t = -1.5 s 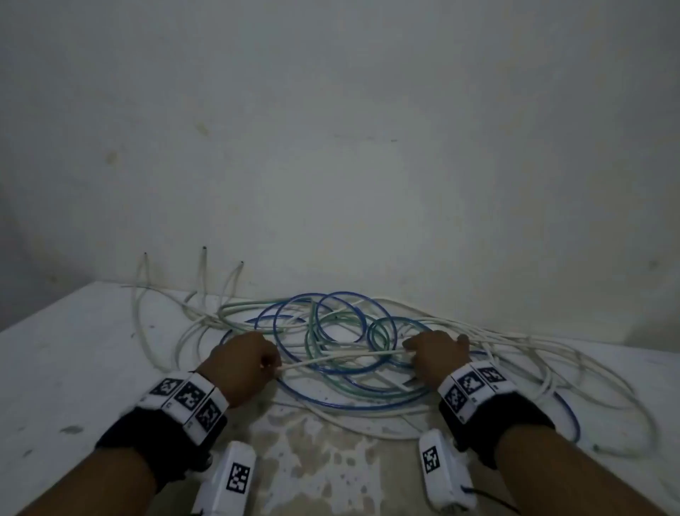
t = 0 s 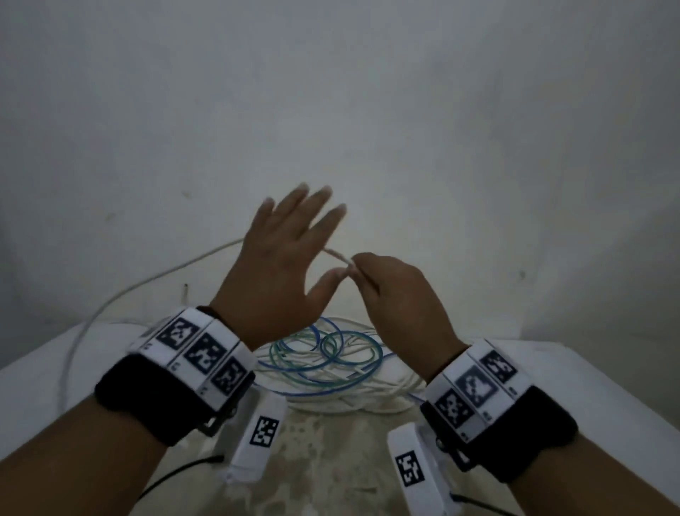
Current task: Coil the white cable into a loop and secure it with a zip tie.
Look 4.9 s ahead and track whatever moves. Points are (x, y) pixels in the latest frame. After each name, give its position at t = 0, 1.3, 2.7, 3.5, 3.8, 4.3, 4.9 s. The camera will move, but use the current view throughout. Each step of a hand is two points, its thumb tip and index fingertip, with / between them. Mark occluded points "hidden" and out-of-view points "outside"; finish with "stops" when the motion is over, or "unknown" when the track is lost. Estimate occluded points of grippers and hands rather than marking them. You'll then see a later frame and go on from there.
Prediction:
white cable: (221, 248) (272, 261) (329, 327) (344, 331) (350, 347) (350, 345) (342, 375)
left hand: (342, 267)/(335, 219) (253, 294)/(268, 290) (331, 354)/(345, 345) (355, 396)/(351, 400) (356, 401)/(354, 407) (336, 326)/(341, 333) (331, 325)/(331, 334)
right hand: (348, 267)/(355, 282) (337, 367)/(329, 341) (340, 314)/(319, 334) (375, 293)/(351, 306) (370, 307)/(351, 321) (353, 334)/(339, 342) (342, 328)/(321, 364)

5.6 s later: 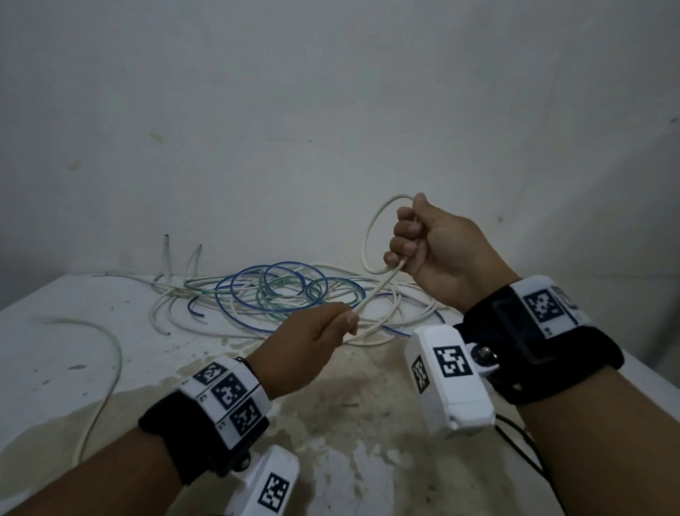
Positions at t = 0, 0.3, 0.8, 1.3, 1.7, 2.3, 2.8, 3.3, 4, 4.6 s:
white cable: (391, 243) (424, 234) (367, 284) (316, 332) (376, 237) (347, 252) (366, 227) (400, 230) (342, 275) (338, 266)
left hand: (354, 309)/(353, 336) (352, 315)/(348, 338) (309, 237)/(291, 261) (360, 243)/(371, 253) (377, 294)/(383, 306) (318, 209)/(338, 225) (369, 293)/(376, 336) (309, 283)/(302, 308) (350, 246)/(361, 248) (326, 248)/(334, 227)
right hand: (418, 192)/(405, 211) (465, 183)/(451, 203) (387, 255)/(381, 278) (364, 221)/(346, 253) (385, 211)/(368, 216) (363, 211)/(336, 228) (384, 189)/(369, 201) (431, 187)/(413, 201) (358, 243)/(344, 272) (347, 232)/(321, 255)

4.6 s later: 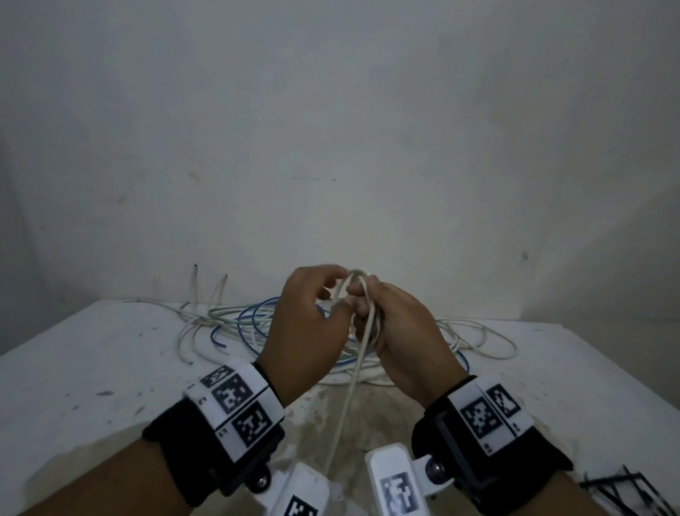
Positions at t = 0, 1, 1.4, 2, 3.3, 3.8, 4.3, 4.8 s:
white cable: (361, 309) (328, 375) (304, 345) (288, 366) (216, 321) (262, 378) (279, 380) (277, 369)
left hand: (350, 290)/(359, 270) (340, 310)/(349, 314) (298, 294)/(308, 311) (294, 300)/(296, 329) (218, 280)/(222, 295) (274, 343)/(275, 361) (269, 327)/(276, 361) (252, 324)/(258, 352)
right hand: (371, 274)/(344, 296) (336, 276)/(319, 306) (315, 300)/(304, 312) (296, 304)/(298, 308) (301, 403)/(285, 403) (278, 332)/(280, 337) (307, 320)/(298, 330) (311, 326)/(287, 312)

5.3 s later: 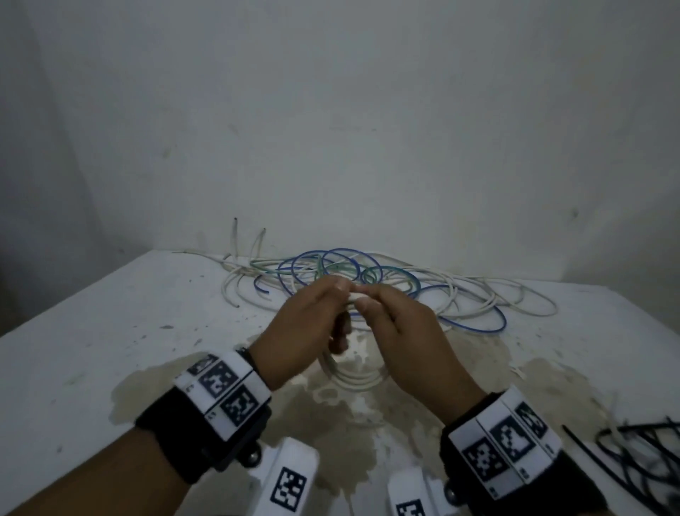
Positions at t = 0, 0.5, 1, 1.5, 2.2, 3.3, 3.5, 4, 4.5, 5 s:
white cable: (352, 343) (416, 373) (505, 414) (504, 436) (477, 417) (456, 395) (439, 379) (421, 372) (405, 328) (405, 345)
white zip tie: hidden (619, 420) (619, 420) (619, 420) hidden hidden hidden (422, 340) (406, 304) (390, 307)
left hand: (344, 275)/(353, 307) (397, 311)/(416, 336) (492, 351)/(514, 358) (491, 372)/(511, 378) (460, 366)/(471, 368) (436, 350)/(447, 349) (414, 332)/(424, 335) (402, 321)/(414, 323) (412, 326)/(418, 322) (400, 314)/(406, 319)
right hand: (359, 299)/(344, 296) (428, 321)/(411, 312) (512, 352)/(491, 352) (508, 370)/(510, 387) (597, 384)/(593, 393) (618, 349)/(624, 369) (522, 365)/(540, 397) (430, 351)/(428, 358) (417, 312)/(424, 326) (411, 317)/(409, 332)

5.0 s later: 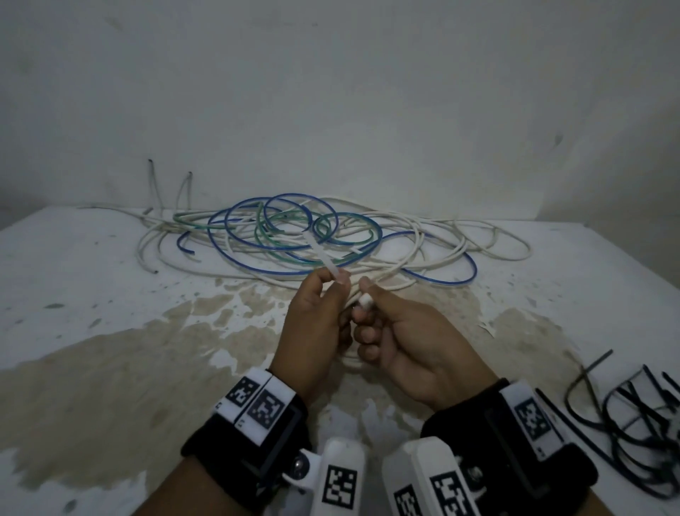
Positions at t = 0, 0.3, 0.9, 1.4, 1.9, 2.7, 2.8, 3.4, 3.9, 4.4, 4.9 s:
white cable: (351, 314) (342, 333) (349, 345) (366, 356) (370, 358) (380, 359) (378, 360) (373, 356) (374, 348) (369, 354) (370, 354)
white zip tie: (330, 266) (308, 278) (326, 283) (372, 294) (375, 293) (378, 305) (377, 309) (384, 304) (381, 311) (376, 308) (386, 303)
left hand: (346, 274)/(353, 279) (328, 282)/(333, 295) (334, 281)/(348, 287) (361, 293)/(379, 290) (368, 298)/(378, 308) (377, 308)/(390, 303) (373, 304)/(387, 312) (372, 301)/(380, 313) (374, 308)/(383, 315) (370, 307)/(379, 319) (367, 290)/(375, 294)
right hand: (358, 278)/(354, 298) (350, 301)/(345, 307) (356, 294)/(363, 277) (386, 274)/(378, 260) (383, 278)/(374, 269) (383, 293)/(382, 298) (377, 288)/(379, 298) (388, 280)/(388, 294) (382, 292)/(385, 308) (375, 287)/(372, 297) (385, 282)/(380, 292)

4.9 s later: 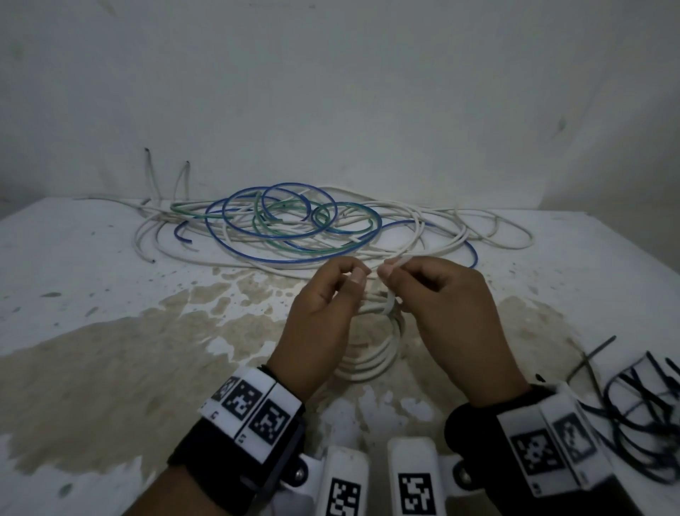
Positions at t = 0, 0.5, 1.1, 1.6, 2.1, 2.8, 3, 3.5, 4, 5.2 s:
white cable: (368, 338) (373, 345) (382, 358) (376, 355) (378, 353) (362, 350) (297, 348) (89, 302) outside (29, 244)
white zip tie: (382, 283) (378, 282) (391, 276) (387, 277) (397, 266) (376, 251) (321, 248) (72, 218) outside (36, 206)
left hand: (364, 273)/(372, 278) (380, 290)/(379, 287) (377, 300)/(379, 291) (379, 290)/(382, 283) (373, 298)/(377, 291) (361, 281)/(370, 283) (306, 278)/(318, 280) (29, 313)/(65, 310) outside (32, 258)/(7, 248)
right hand: (382, 266)/(377, 275) (378, 277)/(371, 286) (389, 278)/(382, 277) (381, 282)/(373, 284) (395, 262)/(387, 266) (369, 259)/(363, 265) (315, 242)/(306, 248) (139, 263)/(118, 297) (113, 255)/(108, 275) (188, 263)/(178, 272)

